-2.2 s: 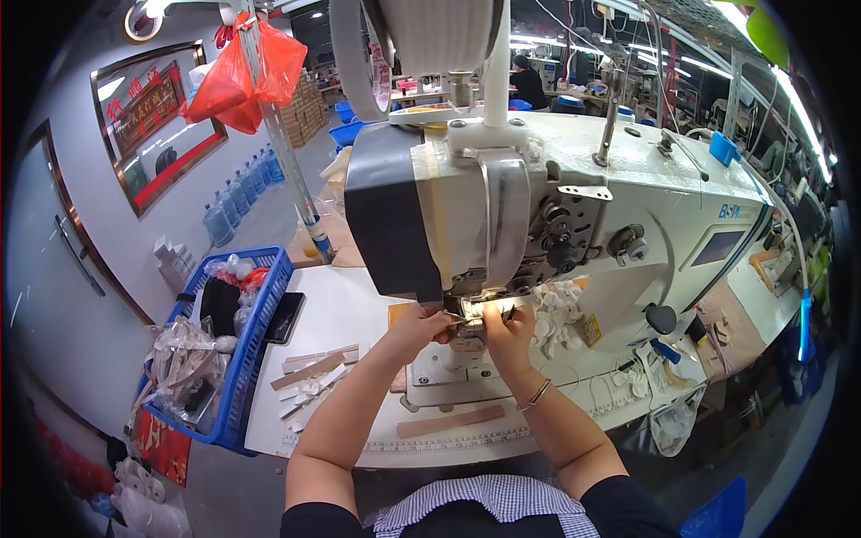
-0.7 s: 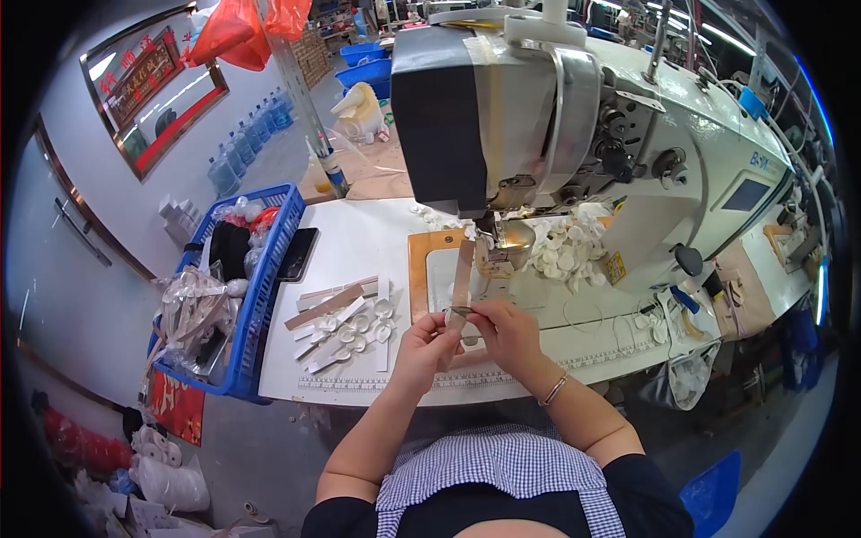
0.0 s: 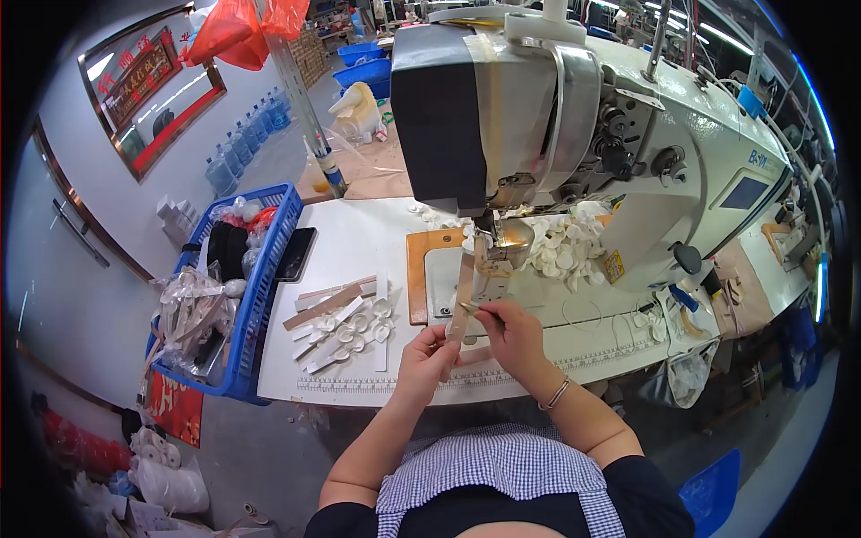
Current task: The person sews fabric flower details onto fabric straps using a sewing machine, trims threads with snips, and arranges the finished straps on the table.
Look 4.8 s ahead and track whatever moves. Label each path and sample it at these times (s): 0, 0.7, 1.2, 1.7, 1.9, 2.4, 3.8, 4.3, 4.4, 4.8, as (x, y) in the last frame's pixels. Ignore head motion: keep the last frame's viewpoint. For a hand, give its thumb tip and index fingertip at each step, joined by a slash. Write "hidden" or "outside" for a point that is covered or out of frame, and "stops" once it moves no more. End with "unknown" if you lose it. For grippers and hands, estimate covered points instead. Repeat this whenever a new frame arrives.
small dark thread snips: (475, 311) (583, 283) (560, 333) (540, 331) (531, 335) (585, 311) (492, 359) (486, 356) (488, 356) (494, 358)
tan and white strap with flower attached: (463, 296) (354, 298) stops
white fabric flower: hidden (574, 270) (530, 315) (502, 339) (496, 346) (550, 317) (459, 376) (456, 371) (463, 365) (469, 369)
tan and white fabric strap: (471, 356) (471, 356) (471, 356) (471, 356) (471, 356) (478, 350) (453, 358) (451, 355) (452, 354) (464, 359)
left hand: (457, 345)/(458, 334) (413, 352)/(413, 330) (496, 342)/(496, 329) (493, 342)/(501, 335) (480, 343)/(486, 337) (472, 355)/(470, 350) (445, 370)/(464, 359) (446, 363)/(460, 357) (449, 367)/(462, 355) (461, 377)/(474, 363)
right hand: (481, 318)/(486, 308) (572, 282)/(574, 279) (556, 337)/(547, 328) (516, 340)/(515, 339) (515, 341)/(514, 342) (564, 314)/(564, 317) (476, 372)/(479, 362) (468, 366)/(475, 359) (468, 365)/(475, 358) (479, 363)/(485, 349)

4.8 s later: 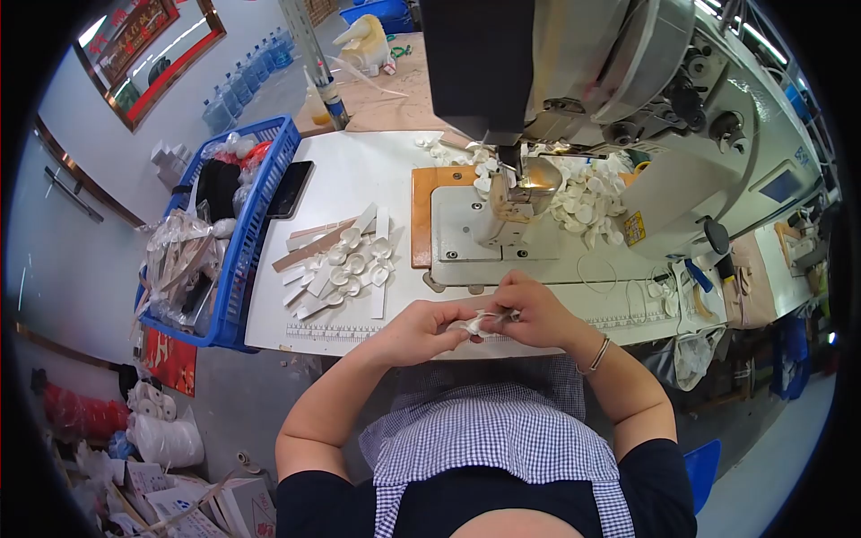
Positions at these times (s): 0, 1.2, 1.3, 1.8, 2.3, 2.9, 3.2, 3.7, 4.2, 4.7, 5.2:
small dark thread snips: (506, 315) (581, 169) (580, 170) (582, 167) (591, 215) (586, 257) (581, 195) (568, 181) (575, 181) (562, 261) (449, 221)
white fabric flower: (478, 324) (532, 176) (533, 176) (534, 175) (543, 179) (545, 272) (532, 195) (526, 173) (532, 170) (490, 188) (442, 210)
tan and white fabric strap: (478, 316) (551, 161) (548, 161) (548, 161) (560, 172) (574, 265) (571, 183) (561, 166) (558, 162) (511, 184) (453, 187)
left hand: (468, 333)/(483, 318) (503, 172)/(496, 173) (503, 173)/(495, 173) (502, 176)/(494, 175) (510, 217)/(498, 203) (539, 283)/(539, 290) (516, 196)/(513, 209) (506, 170)/(504, 177) (505, 181)/(501, 177) (489, 178)/(492, 174) (435, 241)/(435, 244)
right hand: (489, 318)/(496, 303) (547, 170)/(545, 155) (547, 173)/(543, 156) (547, 168)/(547, 154) (566, 205)/(575, 218) (556, 258)/(558, 259) (549, 184)/(556, 182) (544, 170)/(547, 163) (556, 181)/(558, 180) (548, 272)/(548, 250) (468, 239)/(467, 217)

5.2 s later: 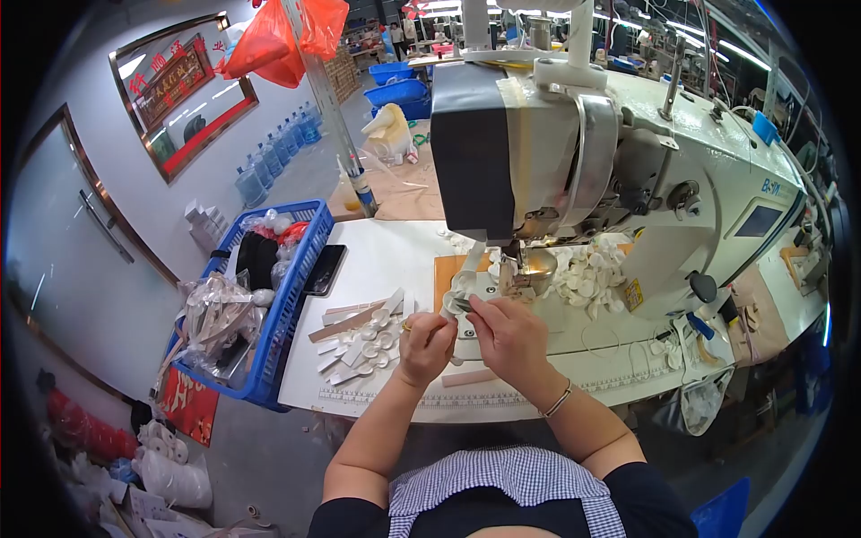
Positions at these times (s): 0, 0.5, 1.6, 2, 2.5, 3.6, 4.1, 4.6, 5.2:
small dark thread snips: (463, 305) (462, 318) (459, 337) (475, 341) (492, 348) (596, 289) (600, 325) (534, 364) (536, 356)
white fabric flower: (457, 296) (458, 302) (448, 317) (450, 322) (449, 328) (385, 346) stops
tan and white fabric strap: (464, 280) (460, 290) (457, 313) (459, 318) (459, 321) (387, 349) stops
white fabric flower: hidden hidden hidden hidden hidden (583, 282) (581, 307) (499, 362) (504, 364)
left hand: (452, 321)/(452, 324) (449, 337)/(451, 339) (449, 344)/(451, 343) (450, 353)/(452, 352) (454, 358)/(455, 357) (410, 391)/(414, 376) (498, 386)/(501, 375) (490, 366)/(494, 362) (494, 362)/(497, 359)
right hand: (478, 319)/(477, 302) (473, 329)/(472, 316) (471, 346)/(469, 327) (478, 351)/(477, 336) (475, 352)/(477, 335) (589, 290)/(594, 281) (586, 324)/(589, 315) (520, 362)/(519, 352) (515, 360)/(515, 355)

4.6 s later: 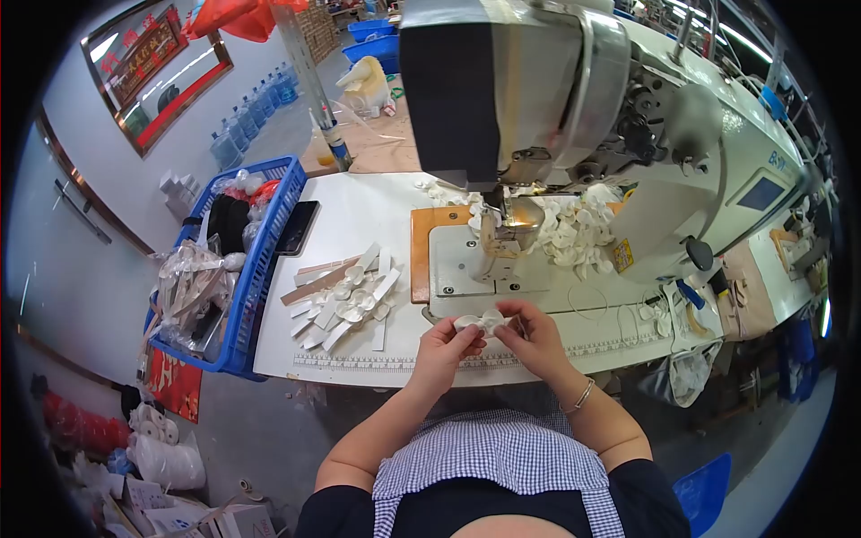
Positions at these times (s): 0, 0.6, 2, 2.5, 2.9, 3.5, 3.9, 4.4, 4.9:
small dark thread snips: (519, 325) (521, 316) (561, 333) (513, 344) (506, 345) (504, 348) (510, 354) (505, 352) (503, 346)
white fabric flower: (482, 323) (487, 325) (523, 345) (479, 362) (468, 355) (472, 346) (470, 367) (472, 352) (474, 356)
tan and white fabric strap: (446, 349) (446, 349) (506, 326) (472, 334) (463, 334) (463, 333) (450, 347) (456, 339) (465, 342)
left hand: (471, 327)/(476, 322) (475, 322)/(479, 319) (462, 331)/(471, 313) (462, 346)/(472, 335) (454, 344)/(469, 339) (455, 340)/(472, 338) (442, 337)/(471, 344) (461, 352)/(472, 344) (464, 362)/(477, 350)
right hand: (504, 323)/(503, 312) (498, 320)/(499, 315) (542, 338)/(540, 327) (496, 354)/(499, 343) (489, 350)/(496, 343) (489, 346)/(497, 342) (489, 358)/(499, 353) (486, 350)/(495, 346) (486, 355)/(492, 341)

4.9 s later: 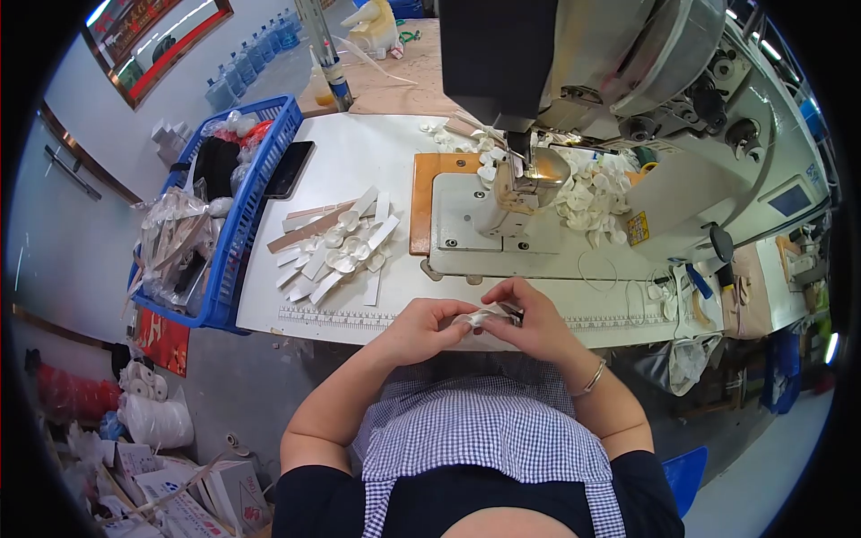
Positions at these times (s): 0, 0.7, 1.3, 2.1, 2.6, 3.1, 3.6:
small dark thread snips: (511, 312) (525, 304) (590, 180) (591, 160) (592, 162) (599, 248) (583, 264)
white fabric flower: (478, 320) (488, 313) (537, 193) (542, 164) (540, 165) (557, 199) (537, 271)
tan and white fabric strap: (482, 311) (487, 307) (540, 185) (543, 158) (537, 160) (553, 196) (546, 263)
left hand: (467, 326)/(481, 314) (477, 317)/(476, 308) (517, 188)/(509, 196) (521, 162)/(515, 167) (512, 164)/(511, 164) (557, 237)/(557, 223) (535, 289)/(535, 291)
right hand: (491, 321)/(499, 304) (502, 315)/(510, 317) (560, 195)/(574, 209) (557, 158)/(549, 157) (554, 159)/(547, 156) (574, 225)/(582, 239) (552, 270)/(550, 267)

